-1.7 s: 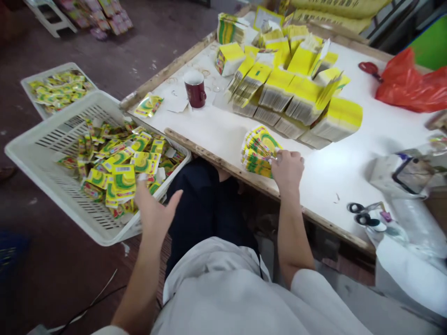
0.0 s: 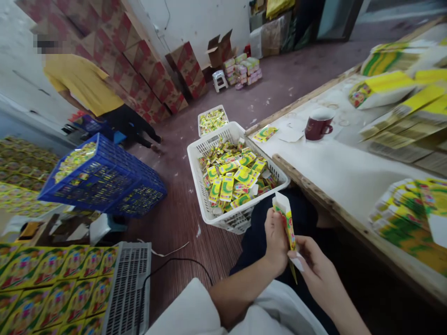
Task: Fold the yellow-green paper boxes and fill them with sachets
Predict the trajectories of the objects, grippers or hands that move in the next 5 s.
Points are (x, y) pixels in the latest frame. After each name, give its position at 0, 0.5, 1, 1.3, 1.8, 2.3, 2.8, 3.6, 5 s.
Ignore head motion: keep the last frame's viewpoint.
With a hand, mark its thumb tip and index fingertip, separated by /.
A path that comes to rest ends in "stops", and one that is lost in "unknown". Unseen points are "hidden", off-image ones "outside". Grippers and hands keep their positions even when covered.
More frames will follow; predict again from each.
yellow-green paper box: (288, 228) (304, 233) (312, 243) (327, 250) (319, 238) (320, 240) (323, 236) (334, 244) hidden
right hand: (292, 250)/(289, 245) (313, 247)/(310, 250) (326, 253)/(315, 246) (329, 244)/(320, 223) (310, 246)/(312, 219) (325, 253)/(315, 230) (326, 251)/(317, 233) (321, 254)/(333, 225) (411, 197)/(435, 192)

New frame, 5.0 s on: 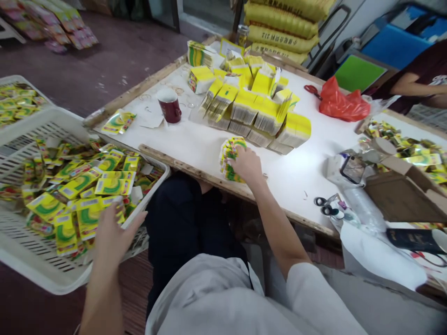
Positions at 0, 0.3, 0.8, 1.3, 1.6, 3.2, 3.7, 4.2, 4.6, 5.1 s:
yellow-green paper box: (237, 149) (239, 151) (193, 196) (172, 209) (176, 207) (169, 214) (176, 209) (176, 210) (167, 209) (190, 205)
small stack of flat yellow-green boxes: (233, 162) (233, 162) (233, 162) (241, 165) (240, 167) (243, 171) stops
right hand: (229, 155)/(235, 148) (243, 169)/(238, 159) (227, 203)/(216, 201) (234, 153)/(232, 146) (236, 174)/(235, 150) (184, 227)/(190, 215) (192, 220)/(201, 210) (193, 223)/(201, 212) (176, 243)/(190, 215) (215, 204)/(206, 204)

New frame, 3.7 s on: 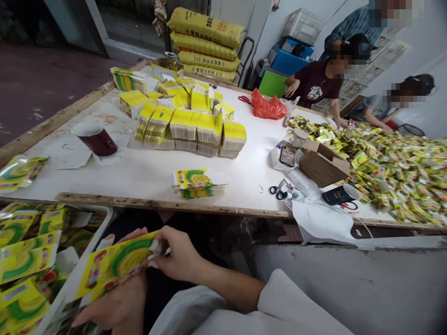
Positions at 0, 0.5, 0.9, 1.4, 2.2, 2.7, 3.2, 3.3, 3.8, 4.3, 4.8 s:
yellow-green paper box: (120, 263) (122, 264) (107, 268) (143, 249) (171, 249) (166, 245) (169, 242) (170, 241) (172, 240) (70, 257) outside
right hand: (145, 268)/(153, 251) (144, 272)/(152, 255) (115, 314)/(136, 265) (169, 237)/(157, 242) (159, 248)/(147, 240) (170, 246)/(153, 236) (176, 251)/(156, 236) (178, 248)/(157, 240) (171, 254)/(162, 229) (200, 193)/(200, 183) (207, 185)/(213, 179)

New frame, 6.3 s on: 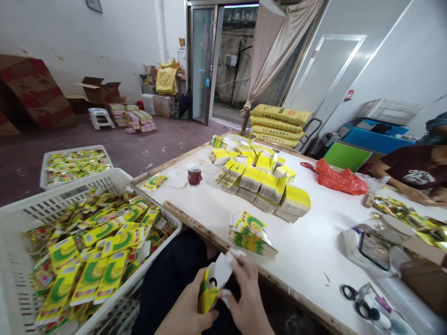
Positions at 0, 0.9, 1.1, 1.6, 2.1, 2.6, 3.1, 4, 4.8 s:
yellow-green paper box: (212, 284) (217, 279) (215, 282) (206, 267) (195, 260) (126, 239) stops
yellow-green paper box: (253, 224) (253, 224) (253, 224) (253, 224) (253, 224) (253, 225) (260, 218) (258, 220) (250, 224)
left hand: (211, 317)/(218, 269) (213, 294)/(213, 268) (216, 302)/(213, 269) (209, 278)/(198, 253) (197, 270)/(181, 250) (185, 258)/(168, 250) (200, 265)/(192, 254) (259, 255)/(260, 231) (251, 238)/(248, 232)
right hand: (224, 283)/(226, 265) (229, 280)/(227, 255) (232, 283)/(220, 279) (229, 269)/(231, 242) (236, 259)/(237, 237) (258, 235)/(262, 231) (263, 234)/(265, 231) (266, 229)/(265, 226) (260, 236)/(258, 227)

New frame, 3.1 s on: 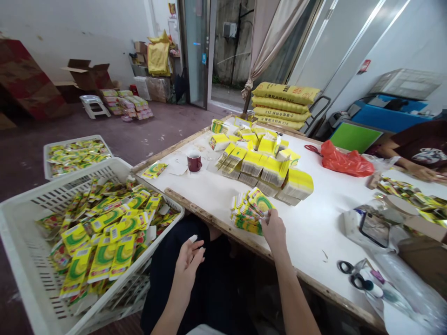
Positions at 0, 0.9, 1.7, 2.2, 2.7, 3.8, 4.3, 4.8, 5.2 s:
yellow-green paper box: (261, 202) (258, 205) (250, 208) (251, 210) (232, 231) (218, 240) (219, 240) (226, 241) (232, 252)
left hand: (202, 247)/(195, 237) (259, 236)/(261, 214) (251, 221)/(249, 216) (242, 209)/(235, 196) (224, 230)/(227, 211) (207, 239)/(218, 226) (208, 238)/(221, 236) (215, 234)/(217, 233) (231, 273)/(226, 238)
right hand: (263, 217)/(265, 214) (266, 213)/(266, 209) (260, 219)/(259, 211) (257, 222)/(260, 217) (249, 241)/(252, 239) (228, 254)/(237, 251) (221, 267)/(230, 252) (241, 249)/(236, 248) (236, 261)/(230, 249)

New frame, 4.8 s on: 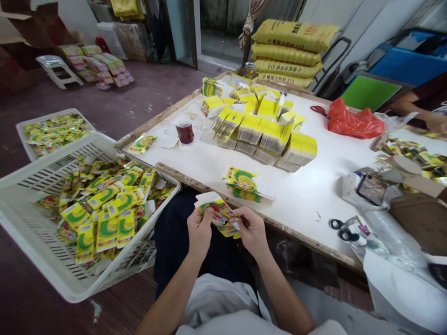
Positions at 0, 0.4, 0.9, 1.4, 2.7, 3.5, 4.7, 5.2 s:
yellow-green paper box: (219, 213) (223, 223) (230, 223) (223, 226) (141, 203) (136, 206) stops
yellow-green paper box: (242, 179) (242, 179) (242, 179) (242, 179) (244, 179) (200, 208) (220, 229) (211, 229)
left hand: (209, 206)/(212, 204) (227, 239)/(222, 208) (231, 232)/(221, 211) (222, 233)/(219, 212) (178, 211)/(145, 199) (187, 219)/(202, 199) (224, 239)/(217, 216) (217, 236)/(218, 219)
right hand: (236, 217)/(231, 217) (231, 229)/(224, 219) (237, 213)/(229, 197) (220, 230)/(217, 202) (262, 191)/(260, 188) (224, 221)/(224, 217) (224, 220)/(232, 195) (214, 238)/(204, 210)

